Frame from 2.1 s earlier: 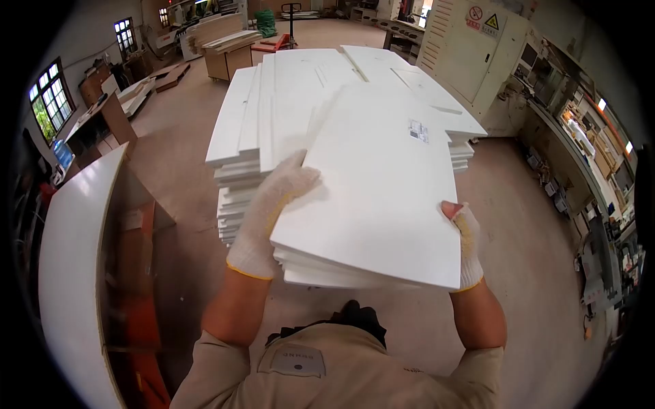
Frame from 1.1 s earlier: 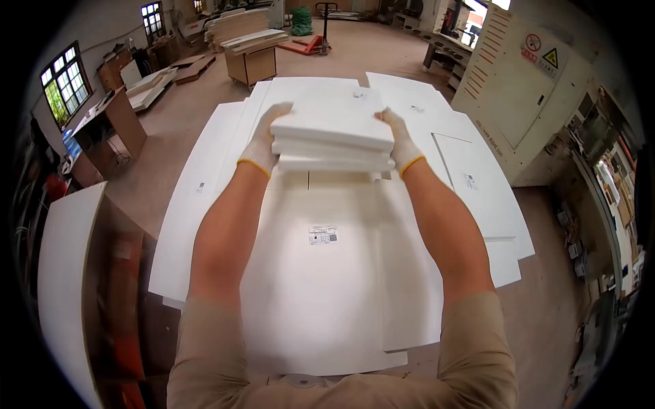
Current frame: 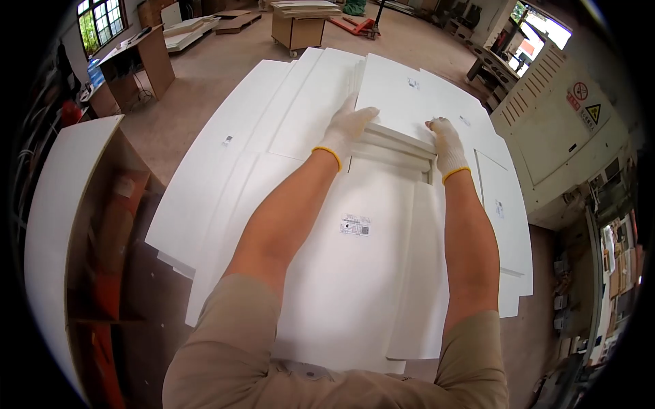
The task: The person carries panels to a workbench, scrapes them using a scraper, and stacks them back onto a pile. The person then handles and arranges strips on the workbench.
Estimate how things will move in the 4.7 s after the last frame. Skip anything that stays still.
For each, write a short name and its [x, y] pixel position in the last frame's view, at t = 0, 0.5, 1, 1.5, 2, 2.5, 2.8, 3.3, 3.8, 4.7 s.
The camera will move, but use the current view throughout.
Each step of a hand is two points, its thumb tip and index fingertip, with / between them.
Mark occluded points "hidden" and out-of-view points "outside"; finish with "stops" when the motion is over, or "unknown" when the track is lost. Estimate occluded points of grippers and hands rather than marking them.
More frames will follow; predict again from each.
small stack of white panels: [397, 107] [390, 111] [404, 99] [394, 87] stops
left hand: [374, 113]/[363, 99] [379, 141]/[355, 95] [376, 131]/[371, 96] [174, 196]/[166, 171] outside unknown
right hand: [428, 123]/[429, 125] [415, 173]/[430, 135] [423, 156]/[430, 129] [474, 380]/[485, 377] unknown

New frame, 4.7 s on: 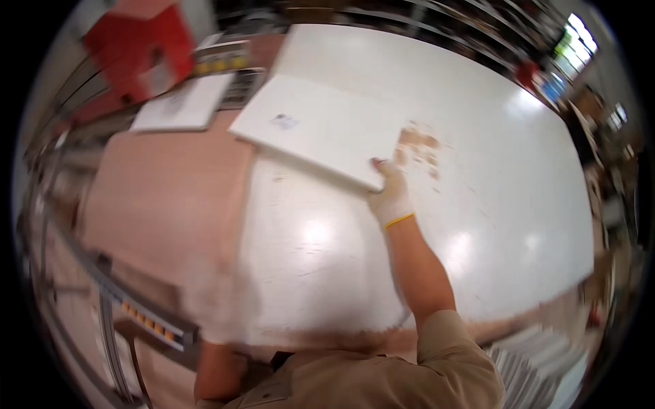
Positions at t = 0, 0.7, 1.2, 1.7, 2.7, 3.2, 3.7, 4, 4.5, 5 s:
white labelled panel: [319, 128] [392, 204] [440, 261] [437, 259] hidden hidden hidden hidden hidden hidden
white labelled panel: [184, 103] hidden hidden [228, 117] [427, 254] [421, 245] [409, 252] [402, 243] stops
white labelled panel: hidden hidden hidden hidden [119, 179] [119, 179] [119, 179] [119, 179] [119, 179] [181, 111]

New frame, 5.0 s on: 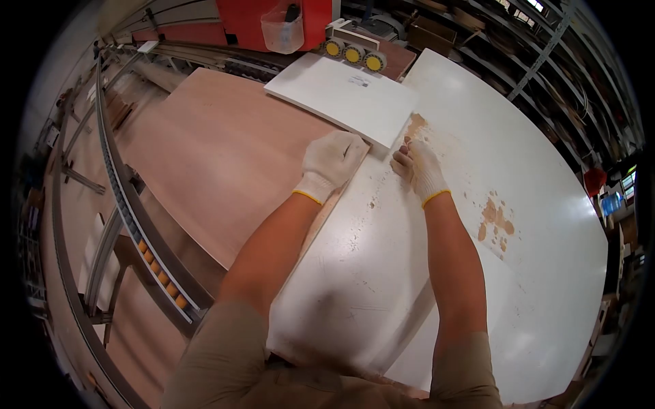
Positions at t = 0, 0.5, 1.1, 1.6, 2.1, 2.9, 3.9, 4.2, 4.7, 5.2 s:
white labelled panel: [343, 99] [391, 146] [465, 343] [453, 324] stops
left hand: [363, 146]/[360, 146] [356, 155]/[354, 151] [445, 348]/[447, 321] outside outside outside outside outside [411, 395]/[408, 389] outside/[334, 397]
right hand: [408, 141]/[401, 140] [425, 194]/[427, 182] [434, 399]/[440, 389] outside outside outside outside unknown

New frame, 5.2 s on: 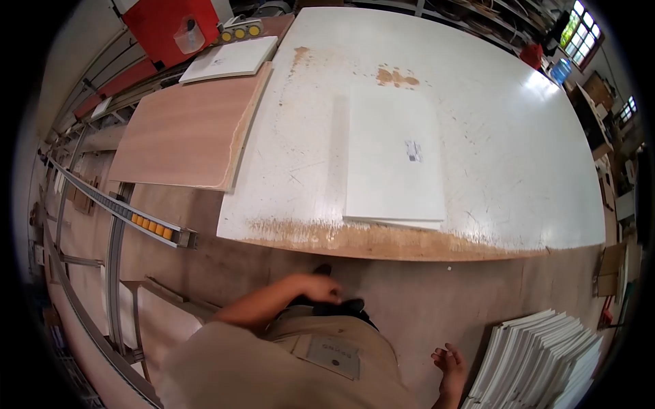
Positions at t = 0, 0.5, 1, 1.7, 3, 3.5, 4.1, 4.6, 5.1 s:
white labelled panel: [230, 59] [230, 59] [228, 64] [305, 69] [369, 131] [399, 139] [319, 90] stops
white labelled panel: [101, 107] [101, 107] [101, 107] [101, 107] [101, 107] [101, 107] [249, 63] [240, 67] [253, 58]
left hand: [339, 304]/[337, 296] [229, 139]/[216, 127] [228, 137]/[215, 125] [231, 137]/[219, 126] [356, 107]/[345, 102] [338, 97]/[337, 91] [263, 76]/[253, 66] [235, 86]/[230, 83] [239, 85]/[248, 78]
right hand: [449, 352]/[447, 347] [296, 83]/[298, 82] [259, 58]/[268, 61] [378, 100]/[375, 100] [432, 157]/[438, 160] [427, 157]/[442, 161] [332, 81]/[337, 74] [288, 63]/[292, 65] [304, 75]/[320, 67]

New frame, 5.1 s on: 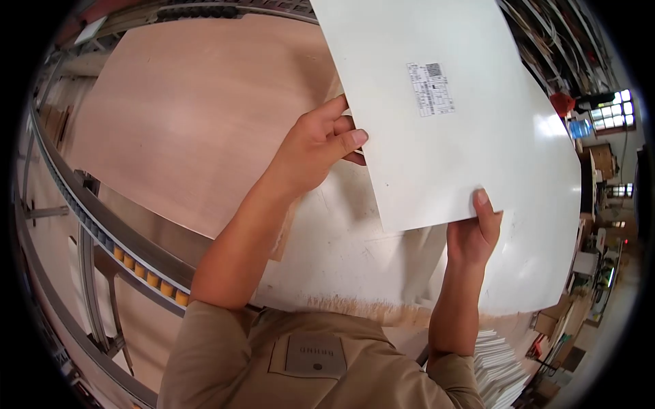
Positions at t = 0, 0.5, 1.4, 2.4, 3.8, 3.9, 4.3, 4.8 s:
white labelled panel: [430, 107] [564, 320] [554, 368] [511, 315] [501, 276] [501, 276] [491, 279] [502, 288]
left hand: [364, 131]/[368, 104] [449, 261]/[468, 189] [540, 355]/[544, 345] [500, 312]/[504, 303] [516, 284]/[526, 271] [520, 285]/[526, 271] [516, 275]/[524, 256] [517, 278]/[526, 261]
right hand: [481, 190]/[486, 163] [510, 309]/[529, 274] [499, 378]/[511, 357] [490, 347]/[492, 336] [426, 323]/[422, 320] [424, 316]/[421, 314] [449, 271]/[449, 266] [472, 259]/[474, 256]

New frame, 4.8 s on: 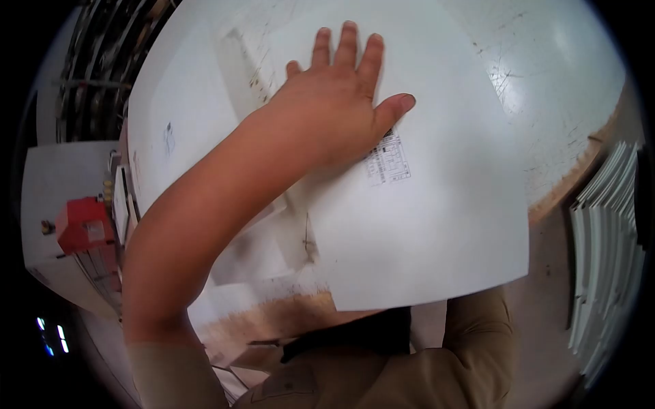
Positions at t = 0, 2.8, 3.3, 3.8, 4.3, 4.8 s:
white labelled panel: [409, 164] hidden hidden [253, 87] [407, 94] [401, 94]
scraper with yellow handle: hidden hidden hidden [215, 142] [296, 301] [178, 242]

